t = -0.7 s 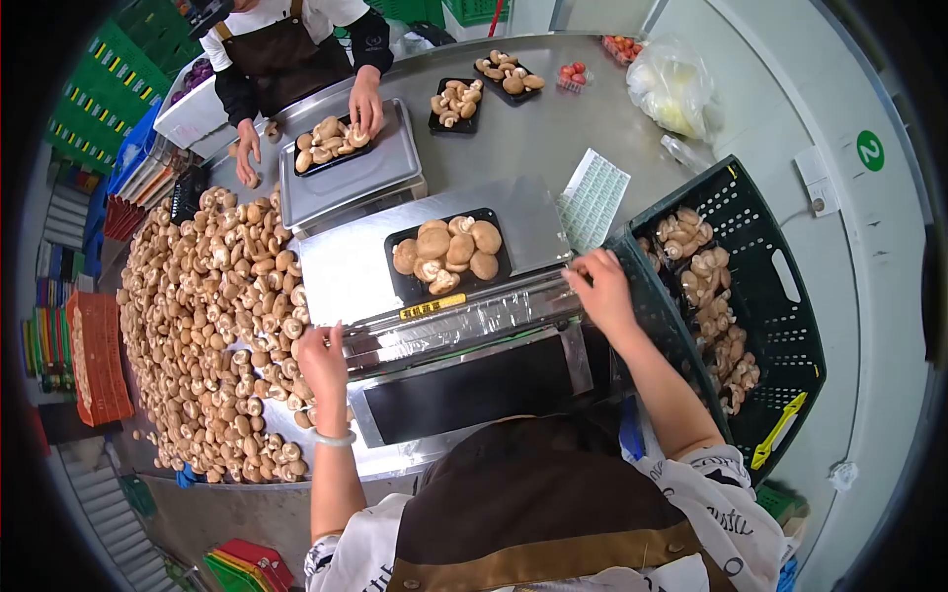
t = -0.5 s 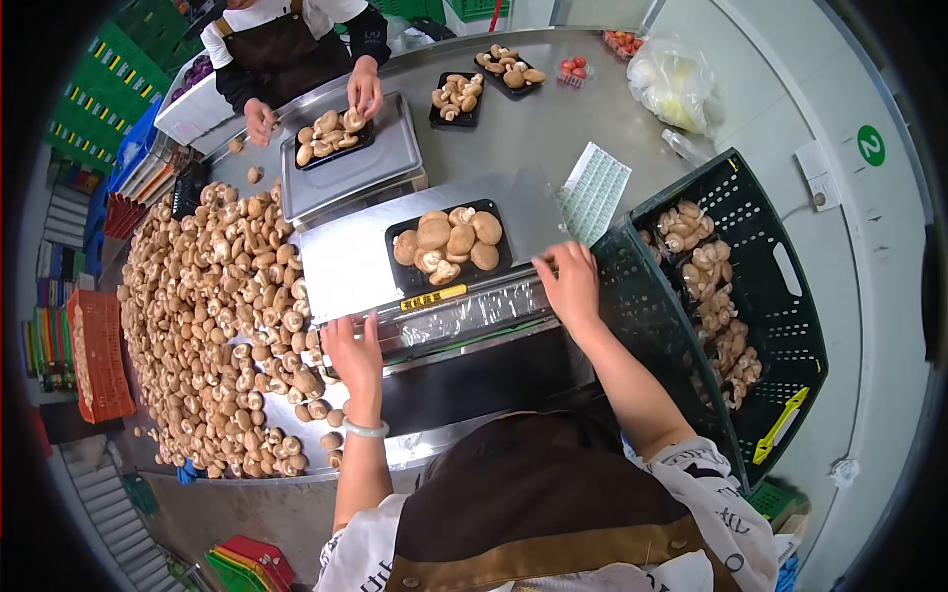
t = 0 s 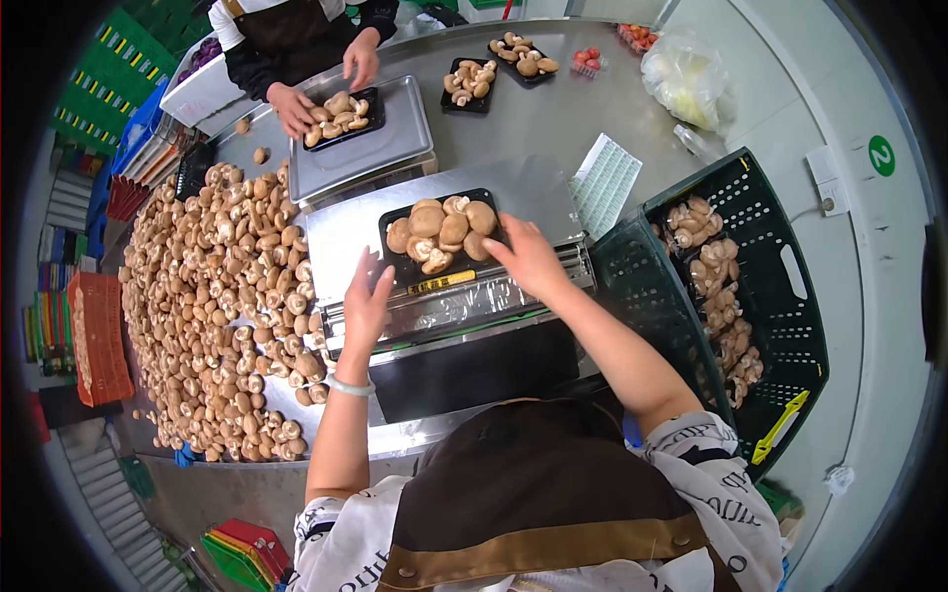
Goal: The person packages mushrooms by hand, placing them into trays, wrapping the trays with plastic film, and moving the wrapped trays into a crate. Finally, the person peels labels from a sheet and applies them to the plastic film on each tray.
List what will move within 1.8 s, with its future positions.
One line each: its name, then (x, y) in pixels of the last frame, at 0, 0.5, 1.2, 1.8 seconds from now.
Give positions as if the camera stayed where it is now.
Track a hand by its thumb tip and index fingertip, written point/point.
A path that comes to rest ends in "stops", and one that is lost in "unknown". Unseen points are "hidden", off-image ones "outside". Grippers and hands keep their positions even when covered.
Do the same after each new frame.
black tray of large brown mushrooms: (440, 237) (442, 238) (442, 238) (456, 315)
clear plastic wrapping film: (459, 306) (455, 308) (439, 234) (453, 307)
left hand: (390, 270)/(368, 250) (378, 314)/(373, 322) (395, 208)/(389, 211) (373, 293)/(383, 328)
right hand: (488, 245)/(506, 218) (527, 280)/(536, 286) (464, 189)/(474, 188) (507, 255)/(506, 264)

